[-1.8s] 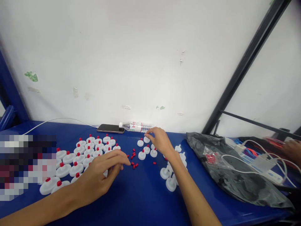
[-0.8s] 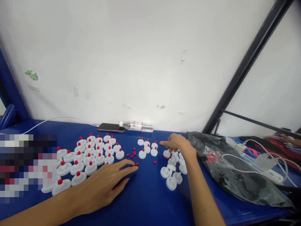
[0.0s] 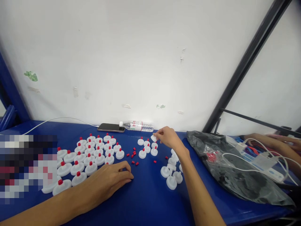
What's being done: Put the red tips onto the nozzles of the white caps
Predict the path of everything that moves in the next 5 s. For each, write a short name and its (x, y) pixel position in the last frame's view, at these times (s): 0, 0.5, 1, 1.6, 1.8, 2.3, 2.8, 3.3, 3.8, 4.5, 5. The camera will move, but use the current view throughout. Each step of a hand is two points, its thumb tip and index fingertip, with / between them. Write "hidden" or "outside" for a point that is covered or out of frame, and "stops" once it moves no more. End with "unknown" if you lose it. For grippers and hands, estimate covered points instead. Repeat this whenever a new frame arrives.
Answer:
white nozzle cap: (154, 138) (148, 136) (126, 175) (125, 173) (124, 172) (132, 151) (129, 156) (129, 155) (130, 159) (123, 153) (125, 150)
small red tip: hidden (129, 170) hidden hidden hidden hidden hidden hidden hidden (122, 155) hidden
left hand: (128, 177)/(133, 181) (128, 170)/(134, 167) (127, 162)/(132, 162) (126, 167)/(133, 171) (125, 165)/(132, 167) (124, 157)/(128, 159) (125, 164)/(130, 167) (125, 165)/(132, 167) (124, 163)/(132, 163) (123, 154)/(126, 146) (121, 156)/(126, 145)
right hand: (155, 135)/(155, 140) (148, 129)/(152, 135) (137, 143)/(141, 141) (127, 182)/(126, 172) (127, 173)/(132, 169) (129, 147)/(134, 150) (126, 148)/(131, 153) (125, 149)/(132, 153) (124, 151)/(128, 160) (123, 155)/(114, 152) (122, 150)/(120, 151)

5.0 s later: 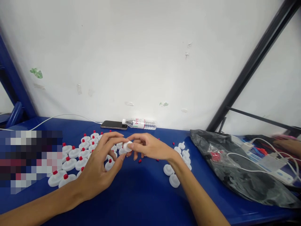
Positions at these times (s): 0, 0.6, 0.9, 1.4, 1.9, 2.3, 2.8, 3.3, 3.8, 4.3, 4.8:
white nozzle cap: (127, 147) (123, 153) (124, 153) (122, 153) (124, 151) (150, 125) (160, 125) (166, 137) (164, 144) stops
left hand: (124, 153)/(129, 142) (128, 153)/(129, 139) (129, 154)/(129, 139) (132, 155)/(130, 141) (130, 152)/(129, 138) (130, 168)/(138, 170) (127, 175)/(140, 171) (128, 176)/(138, 167) (127, 175)/(138, 166) (126, 171)/(136, 169) (125, 170)/(136, 168)
right hand: (125, 147)/(122, 148) (126, 162)/(114, 155) (126, 162)/(115, 154) (124, 163)/(116, 156) (127, 160)/(117, 151) (150, 122)/(147, 121) (158, 124)/(156, 127) (165, 133)/(164, 134) (173, 137)/(172, 136) (172, 136)/(172, 137) (175, 138)/(171, 136)

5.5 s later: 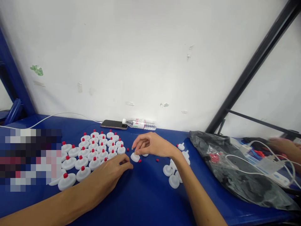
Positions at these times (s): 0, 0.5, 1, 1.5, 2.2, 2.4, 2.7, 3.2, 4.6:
white nozzle cap: (135, 157) (131, 165) (131, 171) (129, 173) (126, 163) (125, 162) (125, 162) (130, 154) (124, 162)
left hand: (119, 166)/(133, 170) (127, 159)/(136, 161) (130, 163)/(136, 167) (130, 164)/(134, 170) (125, 163)/(132, 159) (124, 160)/(132, 151) (123, 161)/(135, 157) (123, 164)/(135, 161) (125, 160)/(129, 162)
right hand: (137, 155)/(133, 150) (136, 167)/(127, 157) (131, 174)/(132, 168) (130, 181)/(134, 170) (126, 170)/(125, 160) (124, 168)/(128, 165) (125, 170)/(123, 157) (124, 175)/(129, 159) (157, 138)/(159, 144)

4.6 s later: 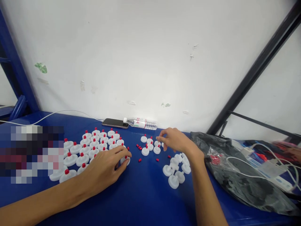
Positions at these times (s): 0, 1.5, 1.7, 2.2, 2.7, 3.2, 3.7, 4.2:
white nozzle cap: (174, 162) (167, 157) (160, 164) (144, 175) (139, 175) (134, 175) (136, 172) (135, 164)
small red tip: (140, 160) hidden hidden hidden hidden hidden hidden (137, 153)
left hand: (126, 159)/(130, 161) (132, 186)/(148, 174) (134, 185)/(146, 166) (124, 171)/(140, 177) (132, 166)/(139, 172) (132, 168)/(142, 171) (133, 166)/(140, 169) (137, 174)/(140, 152)
right hand: (158, 138)/(160, 144) (170, 150)/(170, 153) (161, 159)/(163, 164) (146, 176)/(143, 173) (138, 183)/(140, 175) (133, 182)/(139, 177) (135, 177)/(136, 175) (137, 163)/(133, 150)

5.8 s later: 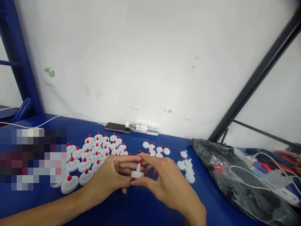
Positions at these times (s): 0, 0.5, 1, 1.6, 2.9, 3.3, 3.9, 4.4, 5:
white nozzle cap: (137, 174) (136, 175) (138, 171) (133, 178) (132, 164) stops
white nozzle cap: hidden hidden hidden hidden (169, 180) (148, 181) (145, 188) (142, 193) (141, 193)
small red tip: (139, 162) (139, 163) (139, 159) (133, 171) (133, 160) stops
left hand: (137, 181)/(143, 159) (135, 183)/(143, 160) (136, 177)/(142, 157) (134, 172)/(138, 174) (131, 198)/(147, 191) (134, 190)/(146, 174) (131, 202)/(150, 195) (134, 198)/(138, 201) (135, 197)/(129, 194)
right hand: (134, 178)/(134, 168) (134, 180)/(135, 170) (136, 176)/(134, 157) (150, 166)/(142, 160) (169, 174)/(163, 163) (158, 165)/(150, 164) (157, 173)/(151, 174) (152, 165)/(142, 166) (142, 184)/(137, 183)

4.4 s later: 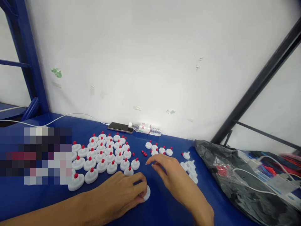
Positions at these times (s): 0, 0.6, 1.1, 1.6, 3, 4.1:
white nozzle cap: (145, 193) (144, 192) (144, 188) (147, 179) (140, 180) (142, 174)
small red tip: hidden hidden hidden (147, 190) (139, 197) (141, 188)
left hand: (138, 197)/(142, 200) (139, 197)/(133, 193) (139, 193)/(131, 193) (135, 184)/(135, 194) (140, 213)/(144, 169) (146, 202)/(148, 164)
right hand: (155, 165)/(146, 166) (146, 184)/(142, 183) (144, 190)/(140, 182) (142, 200)/(138, 168) (135, 211)/(132, 185) (139, 199)/(131, 180)

